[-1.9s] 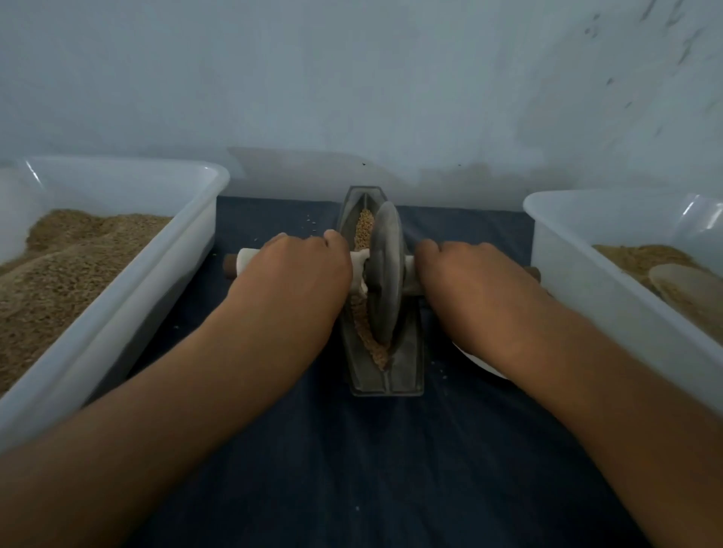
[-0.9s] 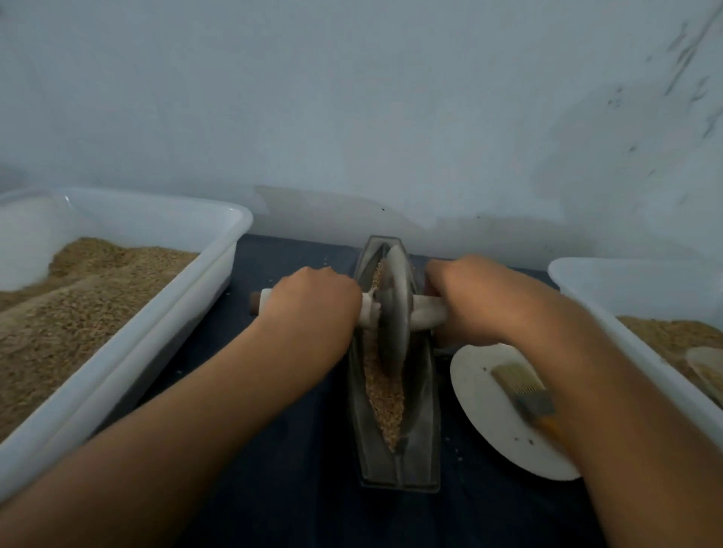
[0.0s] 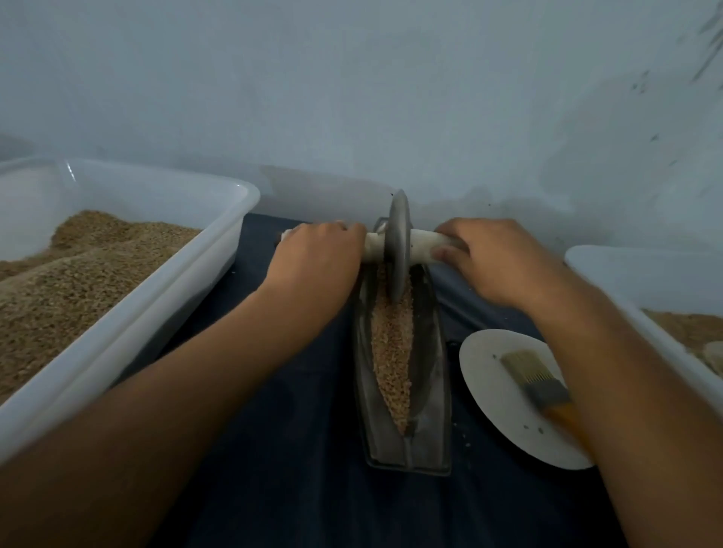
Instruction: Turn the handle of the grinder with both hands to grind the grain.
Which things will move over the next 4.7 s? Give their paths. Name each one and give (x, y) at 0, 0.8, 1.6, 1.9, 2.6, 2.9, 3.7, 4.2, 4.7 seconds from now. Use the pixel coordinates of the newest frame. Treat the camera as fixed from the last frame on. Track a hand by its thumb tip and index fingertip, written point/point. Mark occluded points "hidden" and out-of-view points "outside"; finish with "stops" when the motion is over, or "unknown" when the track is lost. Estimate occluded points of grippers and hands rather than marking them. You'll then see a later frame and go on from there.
metal grinding wheel with white axle handles: (398, 246) (402, 287) (414, 327) (410, 295) (403, 313) (404, 313) (410, 324) (408, 257) (403, 310)
left hand: (341, 253)/(350, 242) (352, 267)/(354, 272) (384, 323)/(365, 307) (374, 277)/(362, 285) (372, 304)/(363, 292) (368, 293)/(360, 289) (386, 322)/(367, 301) (372, 254)/(386, 237) (371, 292)/(362, 287)
right hand: (435, 245)/(435, 236) (436, 289)/(451, 286) (454, 348)/(466, 318) (450, 291)/(446, 291) (450, 333)/(443, 305) (444, 331)/(440, 304) (452, 351)/(451, 305) (442, 251)/(429, 250) (449, 342)/(443, 298)

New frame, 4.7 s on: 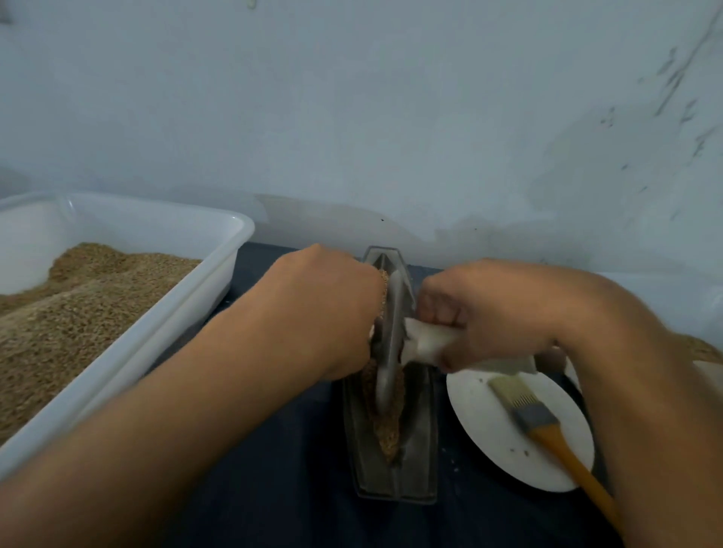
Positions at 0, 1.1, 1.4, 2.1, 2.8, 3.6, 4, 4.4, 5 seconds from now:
metal grinding wheel with white axle handles: (391, 338) (400, 352) (387, 320) (407, 340) (395, 285) (392, 308) (384, 286) (399, 353) (385, 281)
left hand: (360, 322)/(351, 317) (376, 330)/(363, 320) (346, 308)/(352, 306) (371, 333)/(368, 332) (361, 291)/(377, 268) (351, 301)/(358, 294) (354, 295)/(361, 273) (368, 347)/(369, 328) (355, 288)/(366, 269)
right hand: (435, 368)/(428, 325) (440, 380)/(437, 329) (418, 332)/(420, 313) (434, 366)/(438, 323) (418, 291)/(411, 272) (409, 308)/(413, 308) (407, 287)/(404, 269) (428, 381)/(433, 324) (406, 278)/(401, 266)

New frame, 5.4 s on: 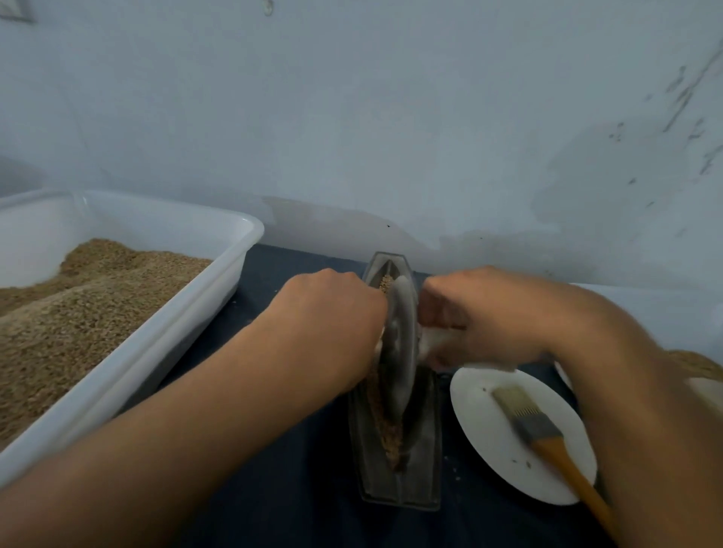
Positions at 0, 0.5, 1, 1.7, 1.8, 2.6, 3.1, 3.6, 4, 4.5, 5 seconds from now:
metal grinding wheel with white axle handles: (400, 343) (394, 305) (399, 318) (396, 311) (399, 292) (409, 360) (396, 286) (407, 359) (400, 314) (398, 329) (402, 331)
left hand: (364, 332)/(354, 324) (356, 308)/(372, 291) (352, 315)/(350, 296) (345, 302)/(360, 292) (358, 293)/(374, 268) (371, 340)/(360, 332) (363, 293)/(382, 256) (376, 331)/(371, 316) (355, 303)/(362, 300) (357, 308)/(362, 305) (367, 308)/(360, 313)
right hand: (425, 362)/(436, 324) (412, 299)/(417, 297) (434, 341)/(440, 313) (427, 323)/(420, 305) (428, 302)/(422, 280) (444, 392)/(434, 342) (419, 299)/(424, 282) (437, 389)/(451, 343) (420, 315)/(430, 317) (424, 347)/(438, 321) (424, 337)/(428, 332)

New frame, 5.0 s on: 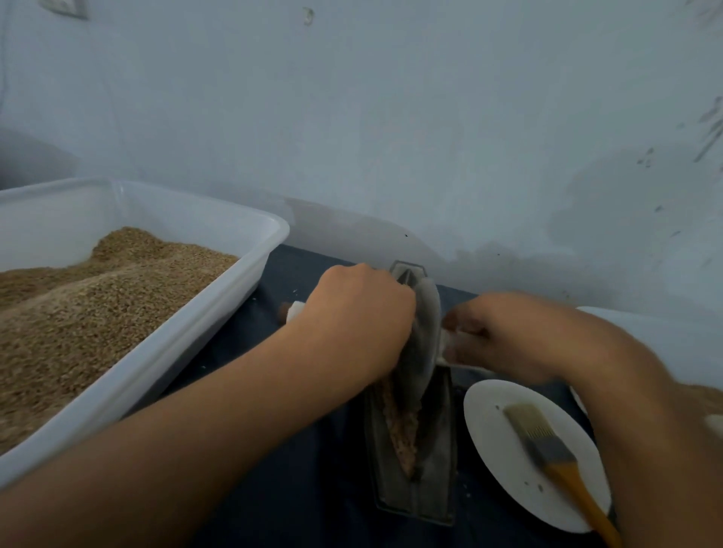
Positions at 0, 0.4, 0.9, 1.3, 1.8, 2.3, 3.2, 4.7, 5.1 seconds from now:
metal grinding wheel with white axle handles: (421, 341) (422, 308) (424, 364) (412, 301) (426, 359) (421, 317) (424, 340) (415, 308) (415, 350)
left hand: (389, 316)/(383, 320) (394, 298)/(400, 287) (396, 332)/(397, 328) (380, 303)/(390, 285) (402, 339)/(398, 327) (387, 307)/(394, 298) (397, 333)/(398, 325) (383, 303)/(390, 292) (393, 329)/(383, 319)
right hand: (442, 349)/(446, 344) (437, 307)/(441, 309) (444, 390)/(450, 348) (427, 310)/(424, 292) (448, 390)/(452, 360) (428, 321)/(431, 320) (437, 357)/(440, 354) (426, 317)/(431, 300) (433, 377)/(440, 337)

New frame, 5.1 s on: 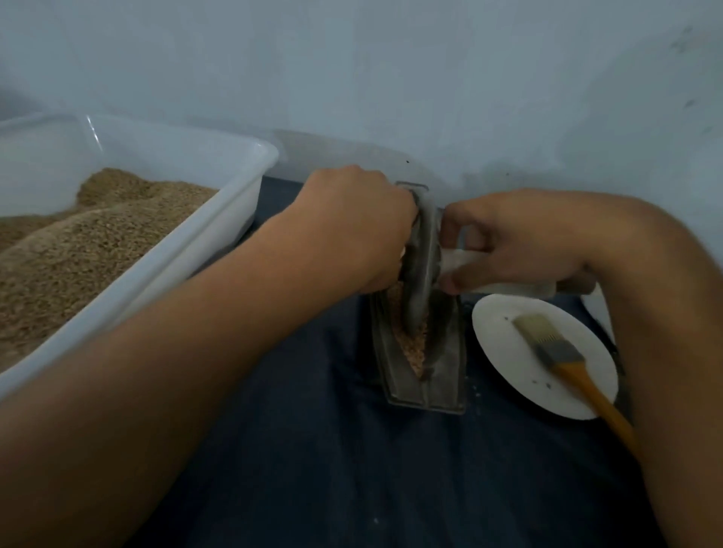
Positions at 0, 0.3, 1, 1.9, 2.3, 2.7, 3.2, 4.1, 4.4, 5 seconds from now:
metal grinding wheel with white axle handles: (420, 262) (423, 268) (423, 259) (420, 237) (426, 278) (422, 221) (431, 278) (421, 245) (429, 284) (425, 223)
left hand: (396, 243)/(384, 233) (388, 248)/(375, 249) (396, 247)/(387, 239) (382, 228)/(383, 219) (399, 262)/(387, 249) (383, 213)/(394, 203) (404, 251)/(391, 240) (388, 231)/(387, 221) (408, 262)/(393, 242) (396, 220)/(399, 204)
right hand: (440, 287)/(446, 248) (438, 288)/(436, 255) (441, 276)/(440, 245) (432, 244)/(435, 230) (447, 300)/(455, 259) (433, 229)/(445, 214) (449, 304)/(456, 258) (433, 266)/(438, 242) (447, 306)/(445, 262) (437, 232)/(436, 220)

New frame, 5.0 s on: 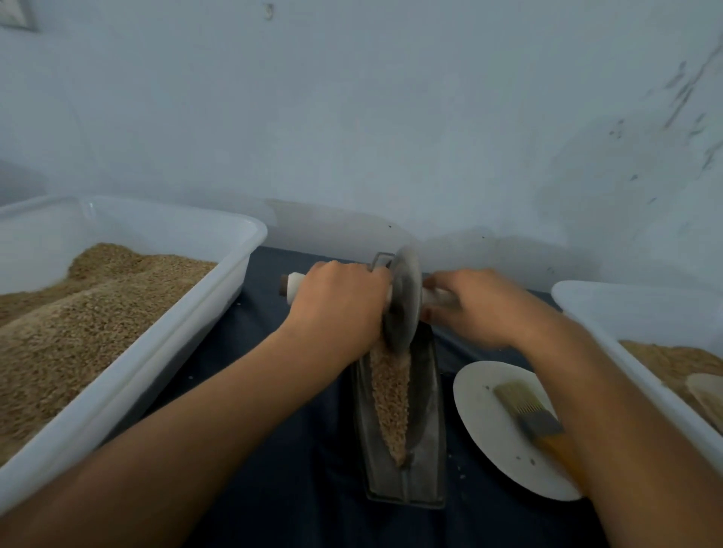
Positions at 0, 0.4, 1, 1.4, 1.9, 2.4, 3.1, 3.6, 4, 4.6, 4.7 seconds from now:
metal grinding wheel with white axle handles: (403, 298) (416, 363) (403, 294) (408, 354) (396, 294) (404, 349) (392, 297) (402, 349) (398, 291) (403, 345) (405, 350)
left hand: (376, 296)/(378, 281) (385, 342)/(383, 333) (376, 296)/(389, 270) (387, 340)/(386, 312) (368, 288)/(377, 270) (382, 324)/(376, 320) (370, 301)/(374, 288) (382, 340)/(369, 323) (373, 287)/(377, 275) (376, 337)/(374, 326) (376, 343)/(370, 328)
right hand: (415, 307)/(414, 294) (432, 391)/(424, 344) (412, 299)/(411, 289) (426, 385)/(421, 336) (409, 299)/(418, 289) (426, 380)/(421, 332) (406, 305)/(406, 287) (414, 365)/(406, 334) (412, 288)/(412, 289) (420, 364)/(416, 326) (421, 371)/(414, 329)

